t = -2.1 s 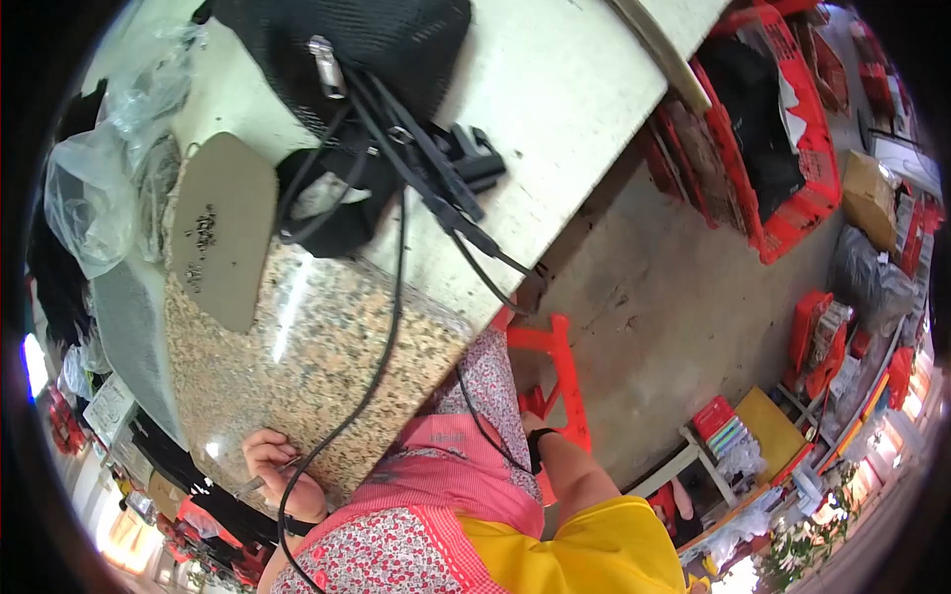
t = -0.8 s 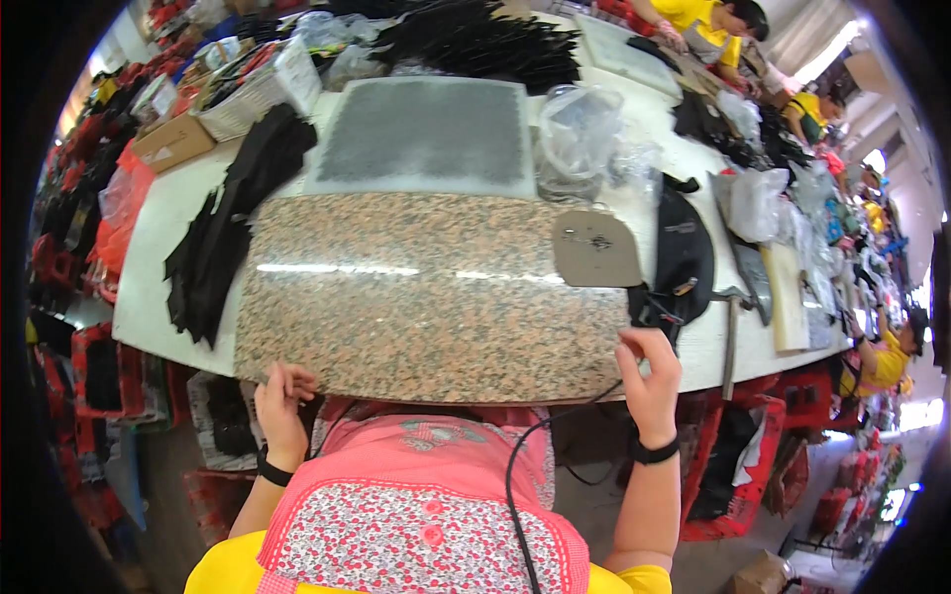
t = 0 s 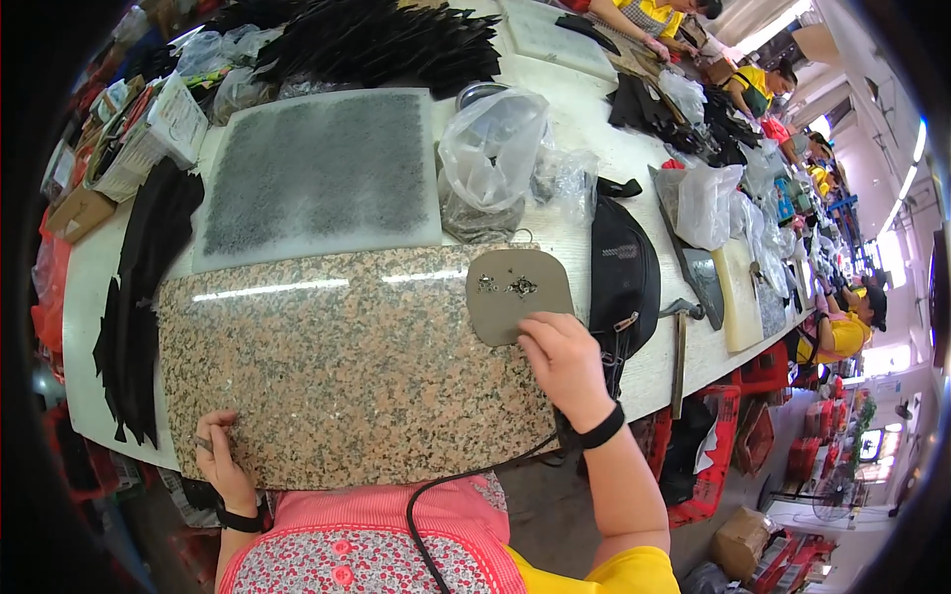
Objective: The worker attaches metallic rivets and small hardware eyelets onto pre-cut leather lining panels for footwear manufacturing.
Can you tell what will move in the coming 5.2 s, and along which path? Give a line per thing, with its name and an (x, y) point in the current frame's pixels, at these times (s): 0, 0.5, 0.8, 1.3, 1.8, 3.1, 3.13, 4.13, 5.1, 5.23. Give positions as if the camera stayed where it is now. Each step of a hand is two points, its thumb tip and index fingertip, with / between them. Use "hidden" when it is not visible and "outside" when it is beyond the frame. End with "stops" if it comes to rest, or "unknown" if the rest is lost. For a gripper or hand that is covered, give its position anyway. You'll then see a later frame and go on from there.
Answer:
grey-brown rounded pad: (519, 296) (512, 300) (476, 325) stops
wooden-handled hammer: (679, 353) (679, 353) (679, 353) (672, 341) (473, 169) (374, 170) stops
slim metal punch tool: (204, 443) (205, 439) (207, 435) (205, 433) (224, 436) stops
right hand: (527, 341)/(528, 326) (489, 357)/(488, 355) (520, 354)/(533, 331) (663, 378)/(675, 381) (514, 237)/(531, 223) (511, 341)/(510, 333) (507, 339)/(506, 332) (501, 339)/(509, 335) (486, 328)/(490, 319) (479, 324)/(481, 316)

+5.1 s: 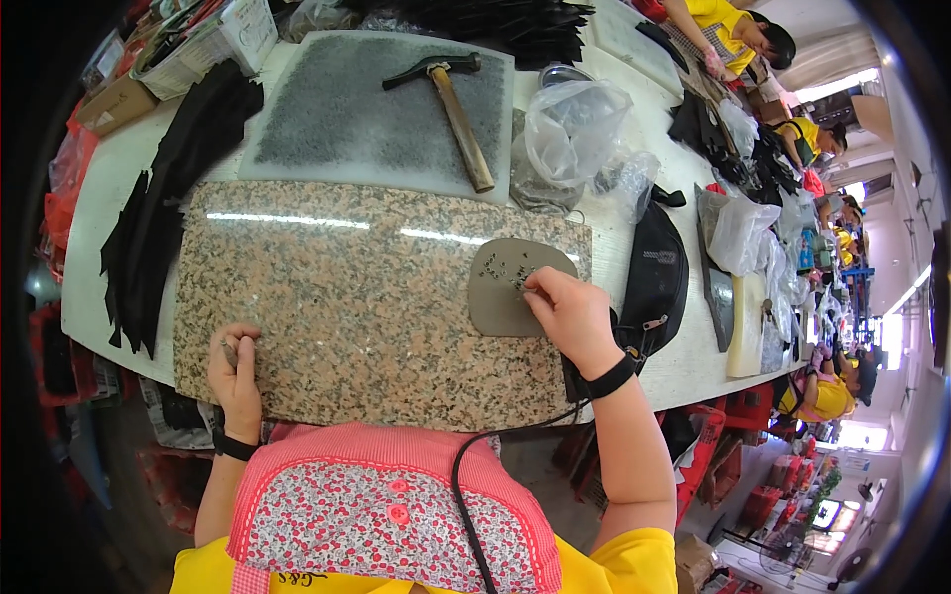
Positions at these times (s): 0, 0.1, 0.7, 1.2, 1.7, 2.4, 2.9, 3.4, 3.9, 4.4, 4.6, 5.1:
slim metal punch tool: (230, 353) (231, 354) (231, 355) (231, 356) (232, 356) (228, 357) (401, 413) (663, 161) hidden hidden hidden hidden
left hand: (244, 341)/(252, 340) (244, 340)/(251, 340) (245, 341)/(251, 345) (245, 341)/(250, 344) (246, 340)/(252, 341) (241, 340)/(250, 345) (409, 413)/(400, 402) (337, 341)/(314, 355) (330, 354)/(309, 367) (332, 348)/(311, 362) (332, 346)/(309, 359) (360, 350)/(338, 357)
right hand: (531, 295)/(535, 288) (523, 290)/(527, 283) (534, 290)/(541, 287) (518, 321)/(532, 315) (515, 281)/(523, 279) (543, 287)/(542, 270) (415, 429)/(386, 377) (674, 167)/(668, 162) (635, 116)/(644, 105) (556, 162)/(552, 163) (544, 150)/(543, 148) (600, 140)/(598, 141)

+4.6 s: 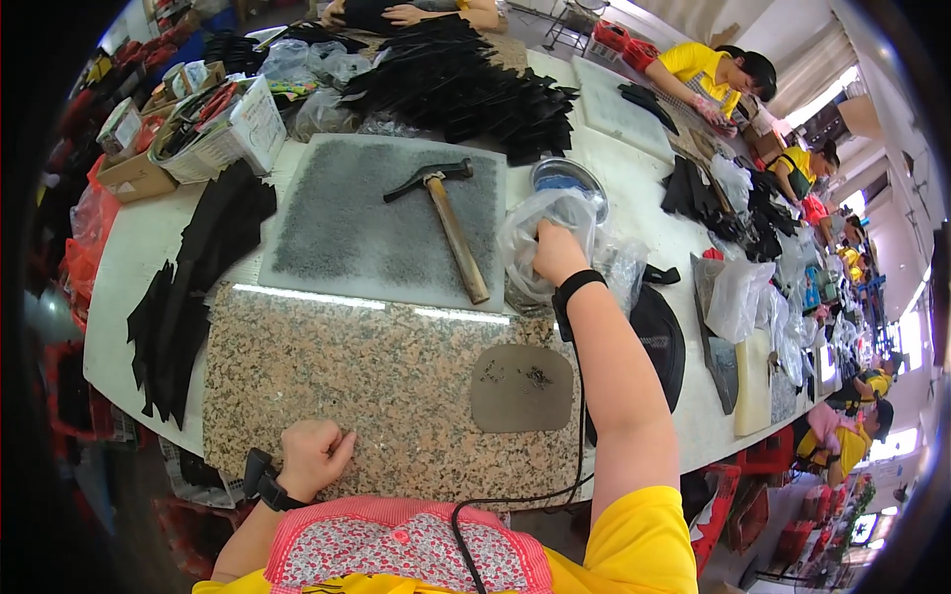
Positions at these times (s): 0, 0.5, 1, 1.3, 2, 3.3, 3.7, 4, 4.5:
black leather panel: hidden hidden hidden hidden hidden (329, 468) (335, 443) stops
left hand: (351, 438)/(331, 449) (377, 444)/(357, 449) (205, 400)/(203, 402) (149, 344)/(147, 340) (171, 294)/(167, 284) (317, 455)/(331, 453) (325, 439)/(329, 440) (328, 442)/(331, 445) (331, 443)/(327, 454)
right hand: (540, 247)/(539, 244) (594, 229)/(593, 229) (488, 373)/(502, 375) (496, 370)/(505, 368) (515, 355)/(506, 351) (461, 545)/(446, 524) (486, 429)/(491, 384) (468, 430)/(484, 373) (457, 418)/(480, 360)

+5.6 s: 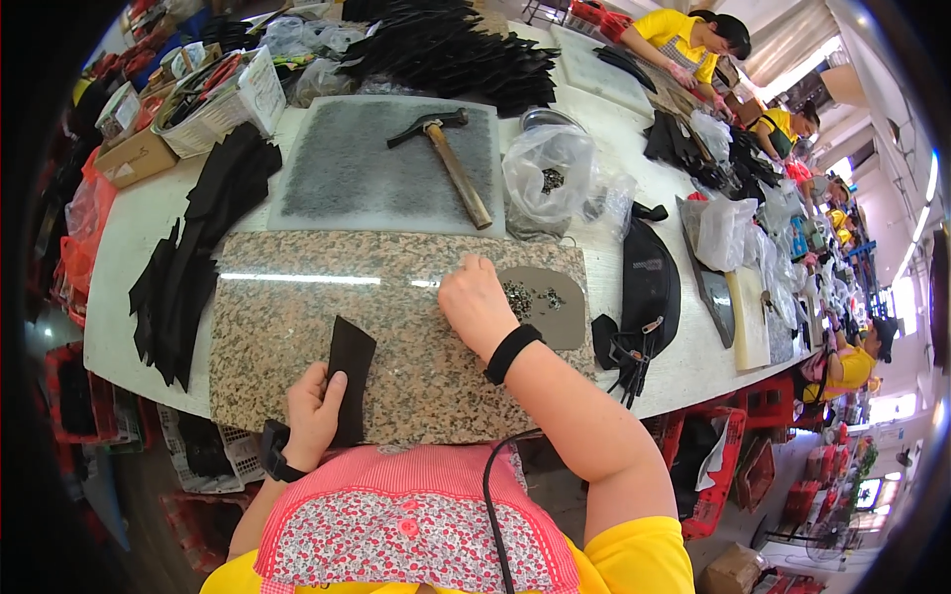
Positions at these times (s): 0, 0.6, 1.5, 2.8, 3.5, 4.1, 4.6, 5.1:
grey-brown rounded pad: (536, 307) (533, 308) (534, 329) stops
black leather panel: (349, 379) (361, 380) (384, 382) (421, 369) (394, 375) (430, 379) (438, 379) (441, 383)
left hand: (341, 373)/(340, 386) (351, 378)/(348, 390) (379, 377)/(385, 362) (412, 382)/(414, 354) (388, 350)/(423, 360) (421, 379)/(424, 356) (429, 389)/(427, 368) (430, 393)/(434, 365)
right hand: (461, 301)/(463, 301) (544, 306)/(536, 300) (544, 334)/(544, 332) (457, 381)/(461, 370) (460, 383)/(464, 373) (451, 381)/(457, 372) (448, 380)/(454, 373) (449, 373)/(460, 337)

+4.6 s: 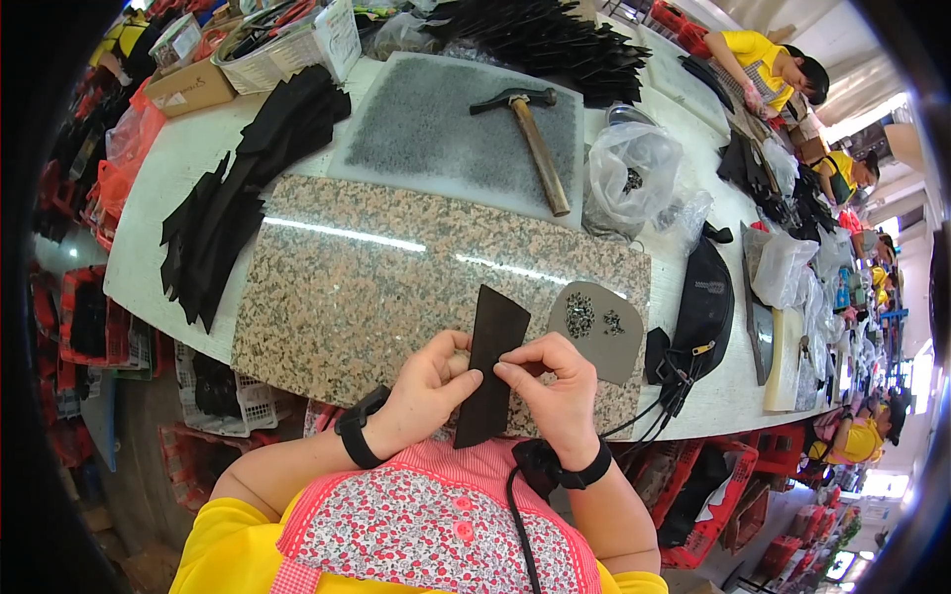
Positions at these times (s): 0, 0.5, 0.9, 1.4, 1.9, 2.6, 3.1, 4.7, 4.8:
black leather panel: (490, 365) (493, 370) (495, 378) (465, 290) (437, 347) (428, 347) (421, 344) (368, 227) (359, 211)
left hand: (478, 373)/(480, 351) (479, 378)/(488, 349) (479, 383)/(490, 354) (407, 306)/(424, 272) (423, 385)/(451, 358) (426, 398)/(453, 361) (430, 404)/(448, 369) (191, 337)/(183, 318) (195, 339)/(187, 318)
right hand: (501, 368)/(509, 362) (503, 360)/(521, 325) (500, 368)/(502, 348) (607, 370)/(613, 360) (594, 333)/(595, 327) (511, 357)/(511, 350) (465, 356)/(462, 346) (411, 235)/(416, 225) (403, 218)/(410, 209)

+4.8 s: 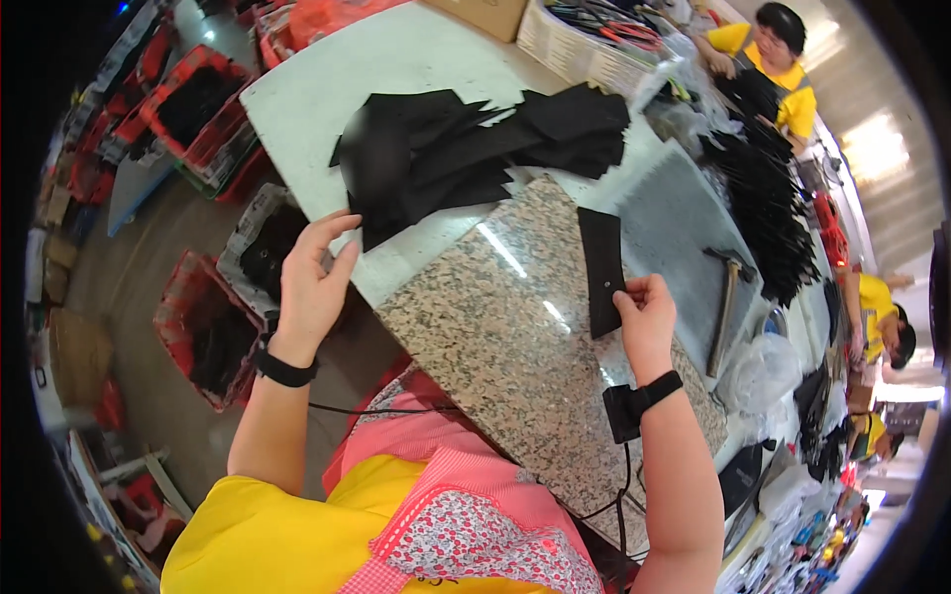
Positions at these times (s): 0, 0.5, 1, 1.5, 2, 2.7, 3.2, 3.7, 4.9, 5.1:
black leather panel: (603, 273) (507, 372) (558, 233) (576, 236) stops
stack of black leather panels: hidden hidden hidden (447, 153) (459, 152) (581, 322) (591, 331) (597, 334) (617, 351) (617, 351)
left hand: (350, 248)/(355, 220) (480, 398)/(527, 351) (535, 232)/(569, 207) (473, 169)/(456, 114) (453, 132)/(448, 124) (556, 286)/(578, 267) (549, 314)/(586, 280) (561, 332)/(580, 301) (616, 481)/(631, 463) (619, 481)/(632, 464)
right hand: (615, 296)/(625, 293) (534, 380)/(538, 367) (700, 497)/(701, 490) (700, 552)/(699, 546) (684, 546)/(681, 541) (681, 525)/(683, 518) (672, 479)/(675, 478) (671, 473)/(675, 474) (632, 481)/(648, 483) (626, 483)/(649, 479)

